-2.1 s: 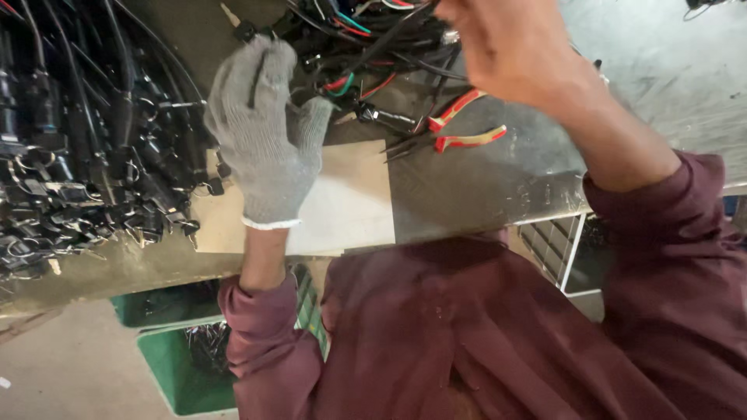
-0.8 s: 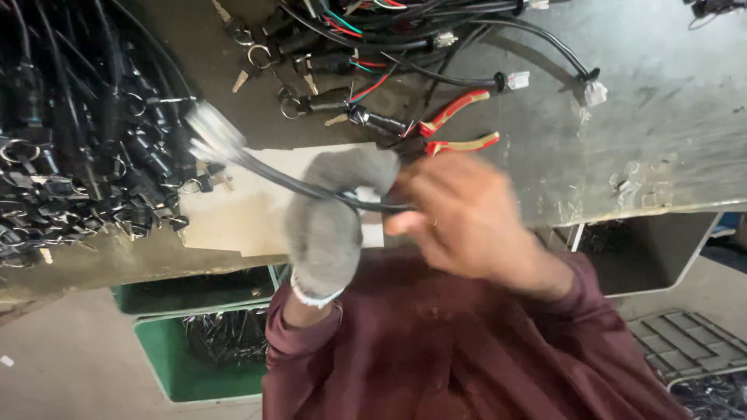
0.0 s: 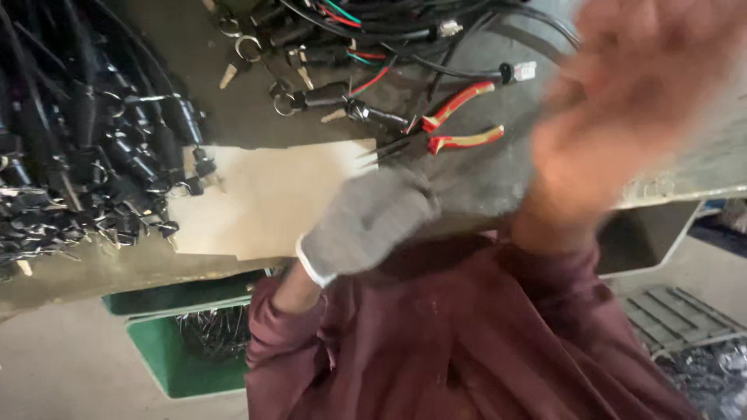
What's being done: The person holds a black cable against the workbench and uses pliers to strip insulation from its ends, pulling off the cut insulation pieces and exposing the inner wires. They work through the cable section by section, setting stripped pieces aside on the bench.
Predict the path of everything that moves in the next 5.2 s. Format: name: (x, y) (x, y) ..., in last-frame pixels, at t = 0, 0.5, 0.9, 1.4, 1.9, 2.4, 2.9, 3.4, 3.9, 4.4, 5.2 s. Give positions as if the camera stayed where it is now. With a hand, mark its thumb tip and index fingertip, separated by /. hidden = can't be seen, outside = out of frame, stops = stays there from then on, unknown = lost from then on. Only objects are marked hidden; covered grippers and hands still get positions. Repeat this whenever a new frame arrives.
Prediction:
red and yellow needle-nose pliers: (441, 129) (441, 129) (441, 129) (441, 129) (441, 129) (441, 129) (441, 129) (441, 129) (527, 148) (430, 187) (436, 190)
black cable with key switch: (438, 187) (328, 198) (304, 201) (322, 152) (383, 126) (361, 138) (339, 201) (339, 149) (408, 139) (445, 163) (429, 148)
left hand: (434, 212)/(441, 194) (405, 188)/(388, 166) (412, 197)/(390, 175) (395, 185)/(380, 156) (389, 194)/(367, 153) (415, 201)/(419, 157) (414, 242)/(418, 216) (366, 183)/(375, 153) (372, 199)/(391, 174) (373, 204)/(381, 162) (408, 209)/(378, 172)
right hand: (652, 71)/(633, 38) (415, 182)/(418, 138) (421, 184)/(404, 152) (407, 189)/(401, 151) (415, 183)/(407, 151) (414, 196)/(407, 194) (417, 237)/(399, 231) (390, 238)/(407, 167) (508, 172)/(480, 142) (394, 179)/(438, 166) (425, 188)/(449, 172)

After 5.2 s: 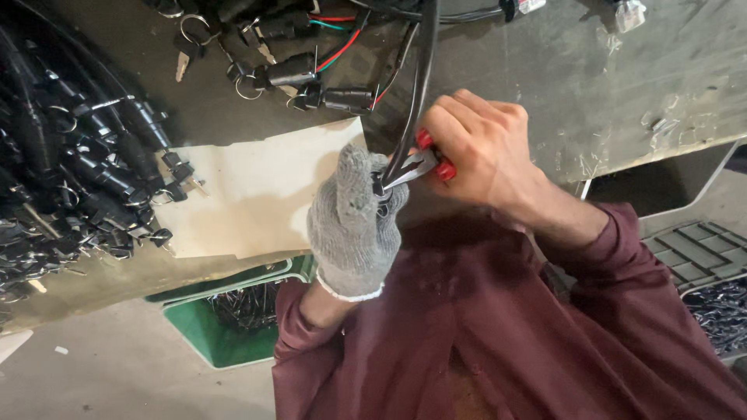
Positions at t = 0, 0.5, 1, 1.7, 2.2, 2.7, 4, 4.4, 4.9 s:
red and yellow needle-nose pliers: (427, 160) (419, 173) (415, 192) (424, 192) (452, 108) stops
black cable with key switch: (414, 111) (415, 110) (476, 160) (486, 158) (32, 118) hidden hidden hidden hidden
black cable with key switch: (402, 56) (402, 56) (402, 56) (402, 56) (402, 56) (357, 130) (475, 251) (483, 223) (279, 175)
left hand: (399, 184)/(356, 148) (380, 180)/(354, 133) (426, 245)/(416, 161) (428, 237)/(421, 163) (318, 163)/(245, 114) (284, 235)/(286, 214) (458, 296)/(462, 276) (436, 233)/(427, 206) (345, 169)/(326, 140)
right hand: (418, 157)/(442, 136) (400, 183)/(416, 149) (379, 181)/(420, 155) (398, 176)/(427, 150) (407, 105)/(391, 71) (431, 66)/outside (506, 296)/(448, 265) (610, 251)/(557, 230) (380, 172)/(376, 130)

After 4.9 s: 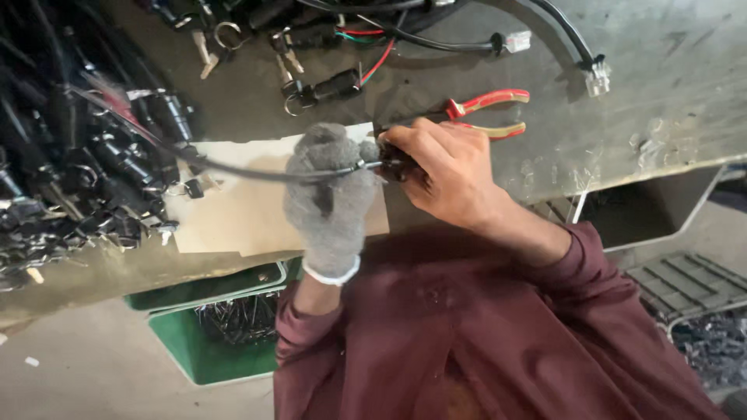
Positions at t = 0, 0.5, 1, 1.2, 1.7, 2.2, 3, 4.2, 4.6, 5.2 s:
red and yellow needle-nose pliers: (465, 115) (465, 115) (465, 115) (465, 115) (465, 115) (465, 115) (419, 166) (424, 178) (424, 182) (416, 177)
black cable with key switch: (292, 177) (294, 186) (310, 134) (313, 163) (325, 230) (312, 112) (427, 125) (420, 122) (437, 121) (442, 117)
left hand: (363, 167)/(347, 140) (403, 191)/(378, 172) (405, 177)/(384, 143) (422, 200)/(415, 145) (412, 235)/(412, 226) (355, 174)/(363, 148) (379, 208)/(372, 145) (387, 191)/(358, 159) (403, 209)/(369, 145) (396, 207)/(372, 137)
right hand: (391, 177)/(391, 137) (416, 180)/(395, 146) (407, 174)/(400, 169) (411, 190)/(397, 188) (416, 238)/(388, 217) (418, 173)/(453, 96) (384, 167)/(420, 144) (422, 188)/(433, 161) (397, 174)/(423, 159) (409, 184)/(417, 156)

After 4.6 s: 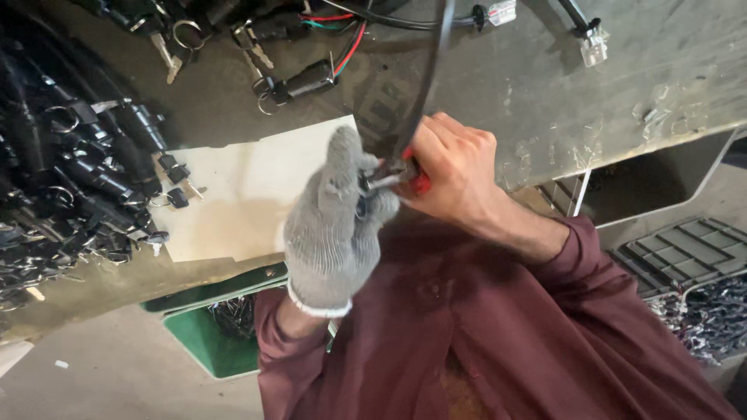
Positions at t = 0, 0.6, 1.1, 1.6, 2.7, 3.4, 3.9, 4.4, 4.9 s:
red and yellow needle-nose pliers: (409, 173) (402, 166) (416, 113) stops
black cable with key switch: (361, 31) (361, 31) (361, 31) (287, 99) (290, 232) (493, 273) (374, 147) (286, 193) (266, 163)
left hand: (390, 202)/(345, 139) (382, 201)/(348, 129) (232, 147)/(101, 112) (254, 206)/(252, 193) (305, 258)/(344, 208) (528, 289)/(515, 234) (333, 180)/(383, 186) (359, 177)/(349, 160) (389, 171)/(371, 141)
right hand: (384, 164)/(408, 147) (398, 173)/(402, 143) (367, 60)/(346, 20) (376, 46)/outside (370, 222)/(401, 206) (576, 285)/(531, 278) (443, 98)/(429, 77) (416, 174)/(397, 123) (396, 178)/(391, 132)

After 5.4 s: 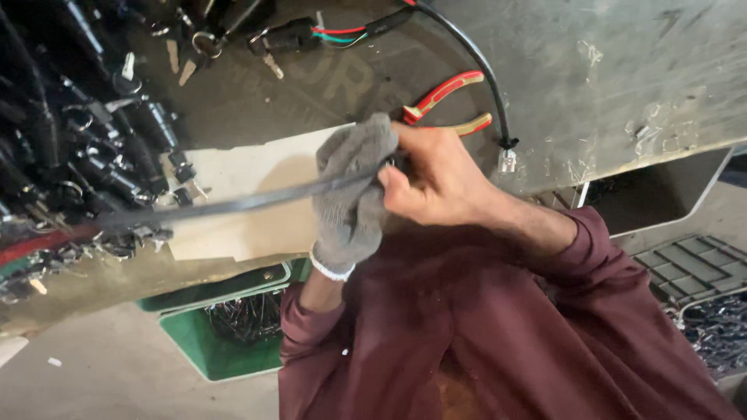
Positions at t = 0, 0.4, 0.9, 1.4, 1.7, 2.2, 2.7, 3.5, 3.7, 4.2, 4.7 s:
red and yellow needle-nose pliers: (426, 118) (426, 118) (418, 124) (414, 163) (403, 158) (405, 163) (398, 179) (390, 122) (403, 106) stops
black cable with key switch: (286, 195) (303, 202) (231, 114) (391, 132) (413, 128) (385, 108) (395, 115) (37, 152) (66, 136) (129, 100) (129, 100)
black cable with key switch: hidden hidden hidden hidden hidden hidden hidden hidden hidden (430, 113) (426, 159)
left hand: (387, 190)/(387, 142) (398, 231)/(400, 201) (282, 178)/(301, 147) (336, 216)/(354, 153) (375, 207)/(364, 139) (382, 200)/(318, 155) (372, 187)/(323, 147) (148, 189)/(23, 178) (120, 178)/outside (364, 168)/(357, 154) (405, 251)/(411, 199)
right hand: (389, 181)/(373, 170) (404, 221)/(385, 210) (399, 172)/(417, 94) (408, 158)/(394, 133) (376, 163)/(406, 136) (393, 171)/(409, 143) (392, 193)/(395, 156) (375, 153)/(375, 80) (405, 27)/outside outside (468, 201)/(427, 220)

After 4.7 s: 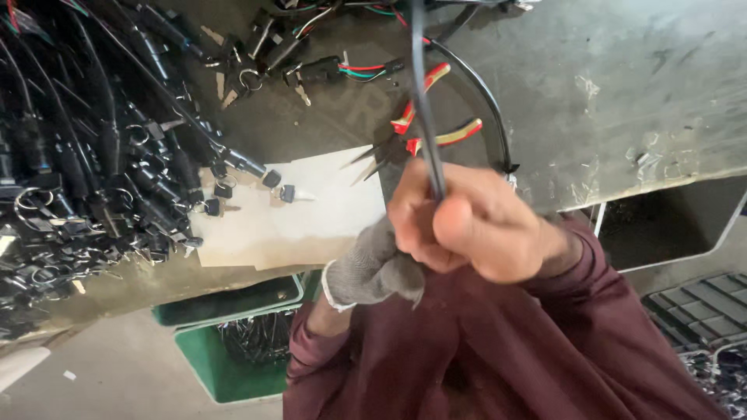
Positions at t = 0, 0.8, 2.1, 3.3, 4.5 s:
red and yellow needle-nose pliers: (416, 132) (416, 132) (416, 132) (416, 132) (472, 149)
black cable with key switch: (434, 175) (487, 258) (325, 219) (311, 200) (411, 151)
left hand: (414, 261)/(421, 214) (504, 303)/(500, 244) (379, 206)/(359, 178) (409, 228)/(403, 180) (374, 223)/(379, 215)
right hand: (467, 206)/(433, 227) (449, 277)/(443, 267) (398, 200)/(383, 165) (402, 218)/(421, 222) (418, 171)/(412, 148)

